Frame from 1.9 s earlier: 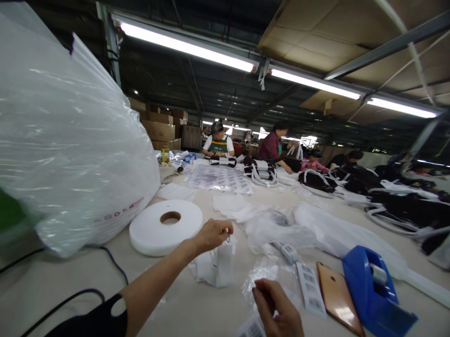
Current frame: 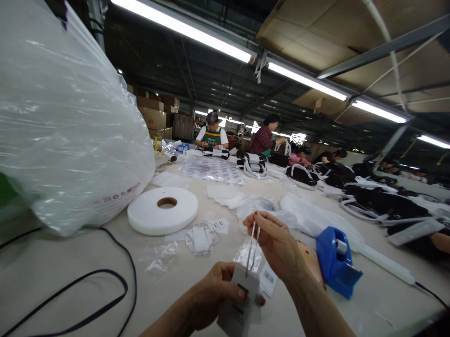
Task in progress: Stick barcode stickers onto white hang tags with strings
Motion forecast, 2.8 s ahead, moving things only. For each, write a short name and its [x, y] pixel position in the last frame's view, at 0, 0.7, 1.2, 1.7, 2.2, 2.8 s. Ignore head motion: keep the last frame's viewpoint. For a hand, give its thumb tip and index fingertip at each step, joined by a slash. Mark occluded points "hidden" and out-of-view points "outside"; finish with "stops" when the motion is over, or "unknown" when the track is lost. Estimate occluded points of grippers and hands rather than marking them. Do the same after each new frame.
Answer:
white hang tag with string: [240, 300] [232, 306] [214, 293] [205, 301] [205, 310] [204, 309]
left hand: [247, 302]/[258, 289] [247, 308]/[252, 307] [206, 310]/[219, 295] [191, 319]/[203, 299] outside/[203, 317] [185, 319]/[201, 318]
right hand: [255, 214]/[252, 218] [253, 214]/[252, 221] [240, 227]/[241, 236] [213, 235]/[211, 236] [210, 234]/[208, 235] [256, 238]/[254, 237]

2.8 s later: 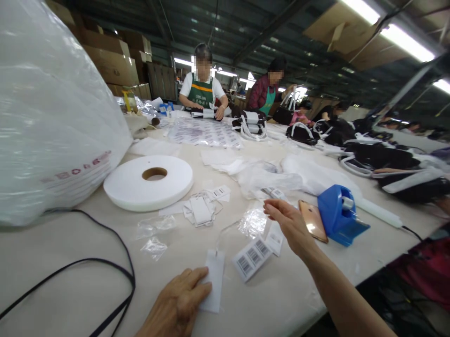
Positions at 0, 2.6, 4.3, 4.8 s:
strip of barcode stickers: [252, 257] [216, 298] [167, 265] [167, 265]
single barcode sticker: hidden [295, 326] [250, 306] [240, 296]
left hand: [194, 292]/[211, 286] [224, 295]/[223, 287] [239, 296]/[243, 310] [197, 294]/[204, 299]
right hand: [265, 205]/[262, 204] [312, 334]/[293, 288] unknown

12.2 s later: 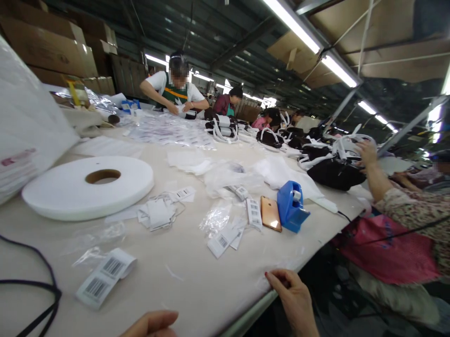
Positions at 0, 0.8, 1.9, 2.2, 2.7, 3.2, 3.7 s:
white hang tag with string: [157, 213] [157, 213] [161, 212] [157, 211] [146, 221] [149, 258] [142, 293]
right hand: [267, 270]/[271, 273] [195, 246]/[195, 247] [155, 197]/[155, 199] [162, 193]/[156, 196] [159, 200]/[158, 206] [161, 224]/[158, 230] [204, 271]/[195, 244]

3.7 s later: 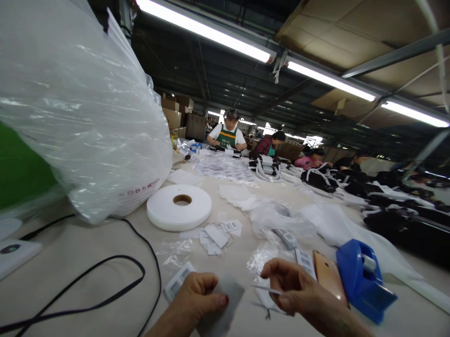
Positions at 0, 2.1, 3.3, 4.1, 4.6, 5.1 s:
white hang tag with string: [221, 307] [240, 325] [260, 335] [230, 318] [230, 319] [227, 321]
left hand: [232, 299]/[229, 300] [244, 333]/outside outside [240, 323]/[239, 319] [240, 324]/[245, 320] outside/[227, 333]
right hand: [279, 307]/[264, 279] [288, 278]/[275, 272] [310, 266]/[302, 271] [240, 245]/[240, 243] [237, 308]/[229, 304] [245, 306]/[228, 300]

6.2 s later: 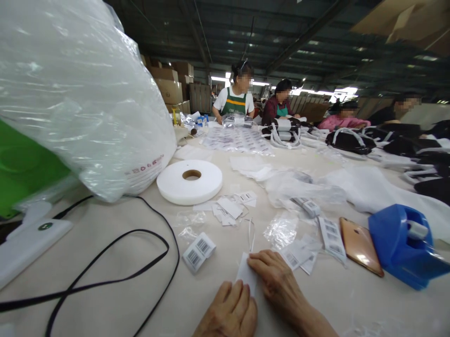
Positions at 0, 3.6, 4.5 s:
strip of barcode stickers: [199, 252] [210, 268] [198, 247]
left hand: [257, 326]/[255, 302] [210, 270]/[213, 266] outside
right hand: [263, 267]/[245, 264] [297, 336]/[287, 297] unknown

